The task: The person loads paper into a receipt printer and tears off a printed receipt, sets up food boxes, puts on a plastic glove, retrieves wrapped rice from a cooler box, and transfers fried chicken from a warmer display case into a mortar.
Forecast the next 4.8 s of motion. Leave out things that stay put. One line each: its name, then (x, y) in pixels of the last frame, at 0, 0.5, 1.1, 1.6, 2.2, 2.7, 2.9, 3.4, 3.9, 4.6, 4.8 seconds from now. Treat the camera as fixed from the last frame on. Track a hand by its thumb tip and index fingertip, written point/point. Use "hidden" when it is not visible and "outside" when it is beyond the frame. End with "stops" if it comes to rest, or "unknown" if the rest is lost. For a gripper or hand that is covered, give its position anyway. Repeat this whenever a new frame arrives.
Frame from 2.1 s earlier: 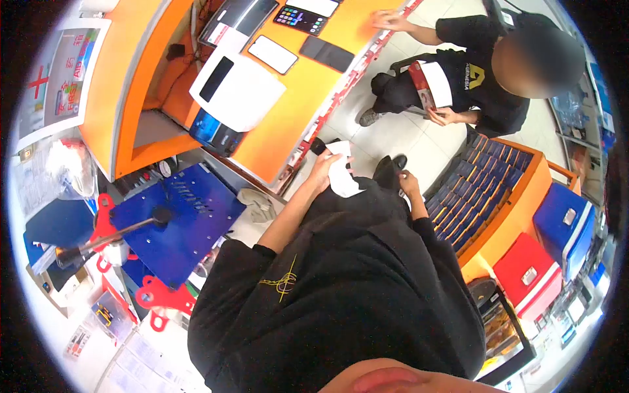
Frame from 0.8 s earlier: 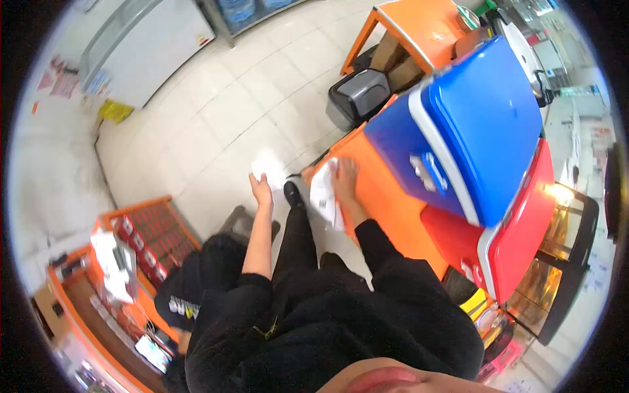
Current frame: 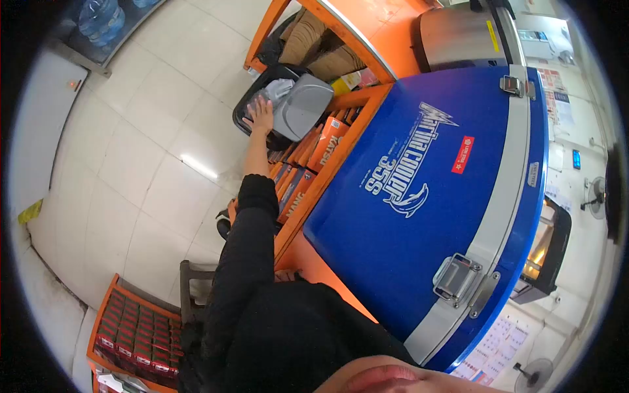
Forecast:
white printed receipt with QR code: (265, 306) (270, 305) (352, 385) outside outside outside outside stops
short white order slip: hidden hidden hidden hidden hidden (359, 389) (351, 391) (328, 389) (293, 389) (316, 377) (317, 377)
left hand: (272, 105)/(260, 100) (244, 249)/(244, 237) outside/(341, 391) outside outside (358, 391)/(357, 389) outside/(348, 390) (328, 392)/(324, 388) (293, 390)/(289, 389) (316, 380)/(312, 375) (316, 379)/(311, 376)
right hand: (271, 285)/(275, 281) (269, 283)/(271, 273) (382, 381)/(398, 373) outside outside outside outside outside (216, 373)/(212, 367) outside outside/(236, 392)

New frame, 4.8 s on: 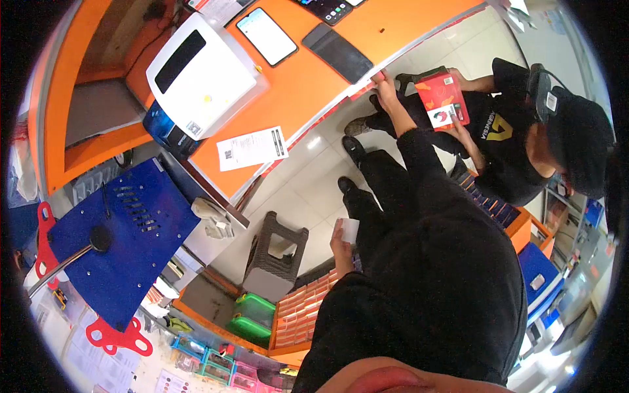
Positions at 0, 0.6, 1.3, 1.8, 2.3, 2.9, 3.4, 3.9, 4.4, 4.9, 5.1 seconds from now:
short white order slip: (349, 231) (349, 233) (378, 345) outside hidden hidden outside (289, 390) (268, 379) (244, 369) (245, 369)
red and white food box: (368, 84) (361, 107) (329, 311) (370, 387) (358, 371) (331, 362) stops
crumpled clear plastic piece: hidden hidden hidden hidden hidden hidden hidden hidden (186, 324) (184, 350) (171, 340)
left hand: (342, 229)/(340, 219) (341, 232)/(341, 223) (325, 344)/(320, 326) outside (376, 389)/(373, 383) (340, 372)/(341, 370) outside (288, 389)/(290, 390) (267, 381)/(270, 378) (243, 371)/(245, 367) (244, 370)/(245, 367)
right hand: (373, 74)/(374, 67) (365, 104)/(377, 91) (344, 326)/(325, 306) (382, 391)/outside (336, 379)/(335, 379) (333, 373)/(325, 372) (310, 374)/(310, 369) (224, 358)/(223, 355) (189, 326)/(187, 321) (183, 350)/(183, 349) (169, 342)/(169, 338)

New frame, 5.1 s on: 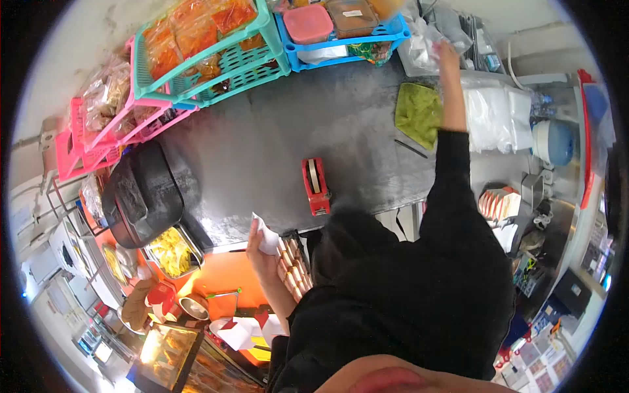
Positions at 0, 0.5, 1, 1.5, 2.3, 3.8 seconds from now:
short white order slip: (265, 236) (259, 251) (257, 243) (267, 231) hidden hidden
bundle of clear plastic gloves: (322, 55) (317, 56) (329, 62) (328, 72) (322, 73) (250, 224)
left hand: (260, 234)/(257, 220) (253, 251)/(248, 239) (253, 243)/(248, 231) (264, 231)/(260, 218) (319, 97)/(311, 91) (235, 261)/(238, 251)
right hand: (439, 42)/(436, 44) (316, 43)/(327, 34) (347, 56)/(357, 50) (354, 65)/(359, 65) (347, 85)/(355, 87) (257, 259)/(259, 252)

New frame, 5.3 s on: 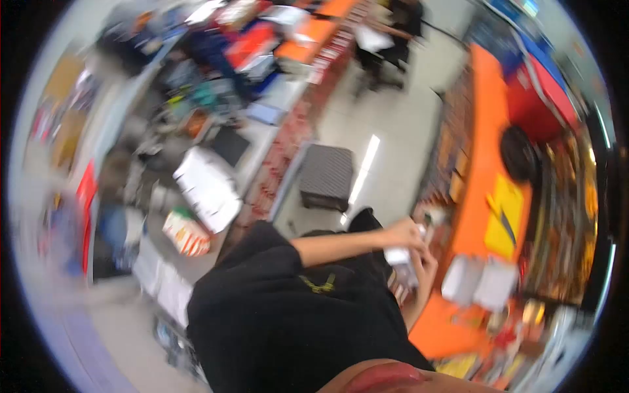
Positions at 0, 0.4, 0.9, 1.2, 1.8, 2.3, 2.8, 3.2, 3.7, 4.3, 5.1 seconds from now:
short white order slip: hidden hidden hidden hidden (515, 204) (496, 64) (506, 27) (543, 48) (537, 59) hidden hidden
clear plastic glove: (418, 231) (493, 230) (529, 227) (533, 234) (510, 182) (513, 113) (527, 113) (529, 80) (525, 64) (537, 76) (548, 89)
red cooler lid: hidden hidden hidden hidden hidden hidden (550, 84) (550, 84) (550, 79) (567, 70) (563, 60)
left hand: (425, 248)/(412, 248) (481, 228)/(473, 225) (515, 241)/(516, 238) (528, 248)/(529, 245) (513, 210)/(511, 209) (496, 73)/(498, 65) (506, 32)/(510, 27) (542, 52)/(541, 53) (547, 64)/(546, 66) (565, 52)/(564, 56) (568, 56)/(567, 59)
right hand: (414, 250)/(411, 250) (483, 239)/(487, 232) (528, 236)/(532, 229) (527, 242)/(527, 232) (511, 185)/(511, 173) (507, 99)/(518, 101) (524, 107)/(527, 106) (524, 75)/(531, 77) (525, 64)/(527, 70) (542, 80)/(543, 86) (543, 82)/(544, 87)

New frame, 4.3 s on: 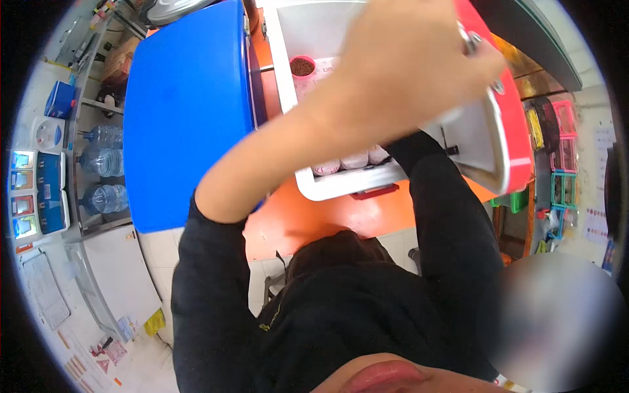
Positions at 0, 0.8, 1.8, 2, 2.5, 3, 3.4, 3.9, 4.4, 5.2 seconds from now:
short white order slip: hidden hidden (383, 125) (278, 137) (467, 148) (492, 90) (516, 126) (535, 163) (393, 222) hidden
clear plastic glove: (433, 194) (352, 101) (418, 261) (455, 270) (529, 219) (525, 198) (545, 172) (529, 166) (483, 99) (442, 162)
red cooler lid: (496, 98) (505, 131) (422, 96) (356, 87) (427, 98) stops
paper-wrapped rice: hidden (342, 106) (386, 278) (445, 252) (530, 209) (523, 191) (543, 163) hidden hidden hidden
sliding glass warmer door: (454, 52) (454, 52) (454, 52) (454, 52) (454, 52) (461, 60) (476, 61) (500, 80) stops
left hand: (488, 67)/(456, 63) (452, 13)/(424, 24) (415, 76)/(395, 84) (297, 125)/(292, 127) (488, 130)/(464, 121) (496, 80)/(489, 77) (505, 81)/(503, 75) (540, 162)/(534, 160) (389, 223)/(385, 220) (385, 192)/(379, 191)
right hand: (318, 120)/(323, 112) (331, 121)/(329, 110) (406, 253)/(390, 218) (460, 257)/(447, 236) (535, 208)/(532, 206) (527, 187)/(524, 186) (546, 161)/(544, 158) (530, 157)/(532, 152) (479, 85)/(479, 79) (433, 161)/(428, 143)

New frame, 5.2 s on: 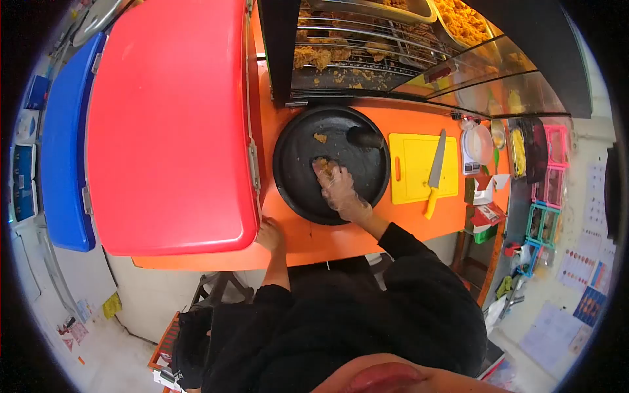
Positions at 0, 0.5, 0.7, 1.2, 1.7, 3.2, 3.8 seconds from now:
clear plastic glove: (340, 192) (377, 40) (384, 33) (393, 40) (370, 145) (368, 166) (337, 203)
fried chicken piece: hidden hidden hidden (375, 52) (344, 130) (327, 178) (327, 178)
black stone pestle: (364, 138) (364, 138) (364, 138) (364, 138) hidden (346, 153) (326, 183)
right hand: (327, 189)/(319, 164) (361, 28)/(365, 19) (364, 15)/(369, 8) (371, 23)/(375, 14) (355, 136)/(354, 106) (341, 161)/(342, 149) (319, 199)/(318, 180)

